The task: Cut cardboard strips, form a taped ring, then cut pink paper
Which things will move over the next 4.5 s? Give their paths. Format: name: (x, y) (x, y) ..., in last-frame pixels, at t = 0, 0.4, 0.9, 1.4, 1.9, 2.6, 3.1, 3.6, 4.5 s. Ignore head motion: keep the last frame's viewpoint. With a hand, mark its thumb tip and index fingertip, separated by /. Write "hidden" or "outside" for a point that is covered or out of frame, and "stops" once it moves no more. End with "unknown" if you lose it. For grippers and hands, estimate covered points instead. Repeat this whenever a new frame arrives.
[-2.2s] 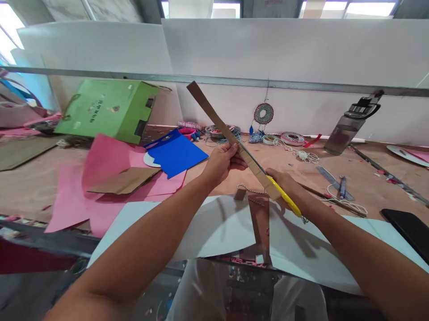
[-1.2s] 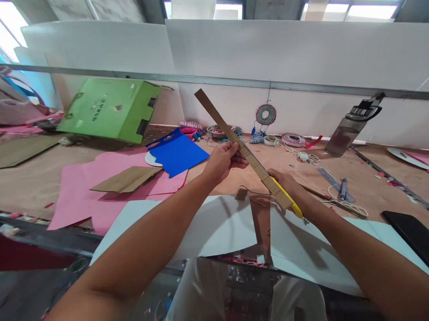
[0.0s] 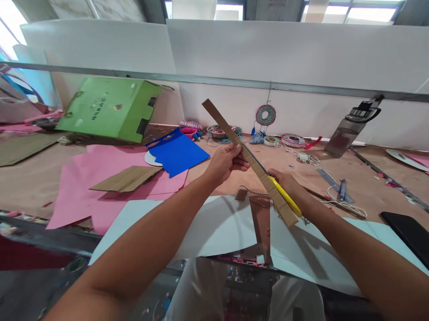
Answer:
long brown cardboard strip: (249, 158) (255, 164) (254, 166) (259, 172) (260, 177) (262, 182) (269, 191) (268, 194) (273, 198)

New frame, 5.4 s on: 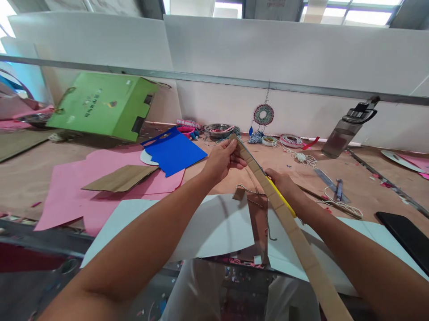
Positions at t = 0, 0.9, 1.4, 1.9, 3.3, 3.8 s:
long brown cardboard strip: (276, 203) (282, 210) (290, 181) (260, 163) (264, 162) (255, 162)
yellow and red handled scissors: (272, 185) (273, 185) (285, 171) (286, 168) (302, 180) (302, 180)
left hand: (240, 141)/(240, 149) (247, 150)/(247, 154) (226, 142)/(226, 144) (212, 140)/(209, 140) (258, 173)/(260, 174) (248, 175)/(251, 175)
right hand: (261, 188)/(261, 183) (264, 187)/(261, 183) (285, 178)/(285, 171) (279, 178)/(268, 157) (280, 176)/(271, 173) (278, 172)/(276, 160)

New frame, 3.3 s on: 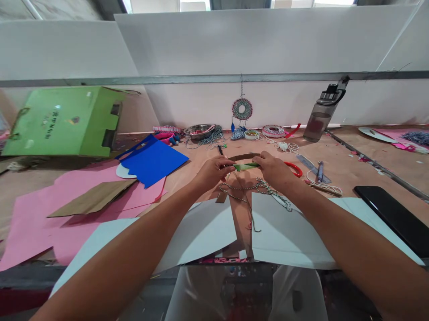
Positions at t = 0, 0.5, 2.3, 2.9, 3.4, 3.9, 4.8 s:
long brown cardboard strip: (243, 156) (234, 158) (226, 146) (231, 161) (231, 159) (238, 161) (239, 162)
thin cardboard sliver offcut: (251, 214) (251, 214) (305, 225) hidden hidden hidden hidden
left hand: (237, 169)/(239, 169) (229, 172)/(232, 171) (218, 162)/(220, 164) (224, 174)/(226, 176) (225, 175)/(227, 177) (236, 181)/(237, 182) (233, 176)/(233, 177)
right hand: (262, 168)/(253, 166) (259, 164)/(255, 152) (263, 178)/(270, 183) (260, 167)/(252, 158) (243, 175)/(237, 167) (247, 169)/(243, 163) (255, 166)/(247, 157)

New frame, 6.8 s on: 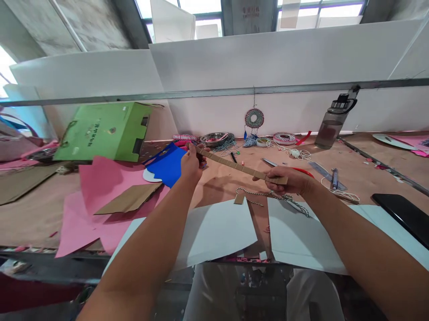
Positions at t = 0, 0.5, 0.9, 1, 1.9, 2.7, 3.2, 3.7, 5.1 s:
long brown cardboard strip: (238, 167) (235, 166) (232, 160) (231, 159) (225, 152) (217, 143) (217, 143) (216, 143) (225, 148)
yellow and red handled scissors: (290, 170) (290, 170) (290, 170) (290, 170) (273, 158) (260, 176) (259, 176) (259, 176) (264, 186)
left hand: (192, 143)/(203, 147) (206, 147)/(216, 153) (241, 165)/(244, 168) (241, 166)/(243, 168) (234, 159)/(234, 160) (229, 152)/(229, 153) stops
right hand: (267, 178)/(255, 183) (265, 180)/(261, 185) (257, 180)/(256, 187) (266, 168)/(263, 176) (270, 169)/(265, 152) (255, 183)/(252, 180) (251, 177)/(249, 172) (248, 179)/(248, 180) (253, 184)/(250, 182)

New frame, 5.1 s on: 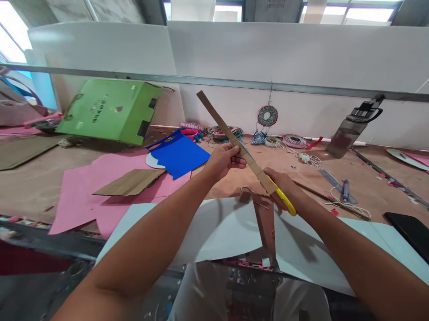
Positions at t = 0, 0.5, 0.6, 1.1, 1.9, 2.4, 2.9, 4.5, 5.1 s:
long brown cardboard strip: (237, 144) (239, 146) (239, 145) (239, 147) (235, 143) (235, 143) (250, 156) (254, 164) (255, 167)
yellow and red handled scissors: (276, 190) (277, 190) (277, 190) (269, 178) (273, 177) (273, 178) hidden (273, 179) (272, 179)
left hand: (241, 148)/(242, 151) (242, 148)/(243, 151) (242, 148)/(243, 151) (243, 150)/(245, 152) (241, 149)/(239, 150) (242, 150)/(241, 151) (254, 158)/(252, 159) (249, 153)/(247, 155) (240, 145)/(241, 150)
right hand: (262, 185)/(258, 183) (258, 188)/(256, 185) (258, 189)/(256, 185) (262, 186)/(260, 179) (267, 179)/(267, 183) (267, 183)/(267, 185) unknown

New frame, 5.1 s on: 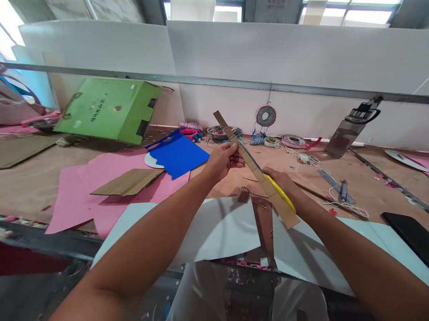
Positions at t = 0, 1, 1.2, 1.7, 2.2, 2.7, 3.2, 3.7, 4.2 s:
long brown cardboard strip: (254, 167) (260, 177) (262, 177) (263, 180) (259, 178) (245, 158) (249, 160) (229, 150) (229, 153)
yellow and red handled scissors: (270, 179) (270, 180) (270, 180) (272, 182) (271, 175) (280, 170) (275, 172) (290, 173) (298, 172)
left hand: (239, 145)/(240, 150) (243, 148)/(244, 153) (242, 148)/(243, 153) (246, 149)/(245, 154) (242, 147)/(240, 152) (228, 140)/(226, 145) (246, 153)/(245, 155) (237, 148)/(233, 154) (235, 148)/(232, 153)
right hand: (261, 184)/(258, 182) (261, 182)/(258, 180) (259, 188)/(257, 180) (255, 195)/(258, 180) (262, 175)/(263, 174) (269, 168)/(265, 167) (264, 181)/(260, 173) (287, 172)/(289, 165) (258, 183)/(263, 182)

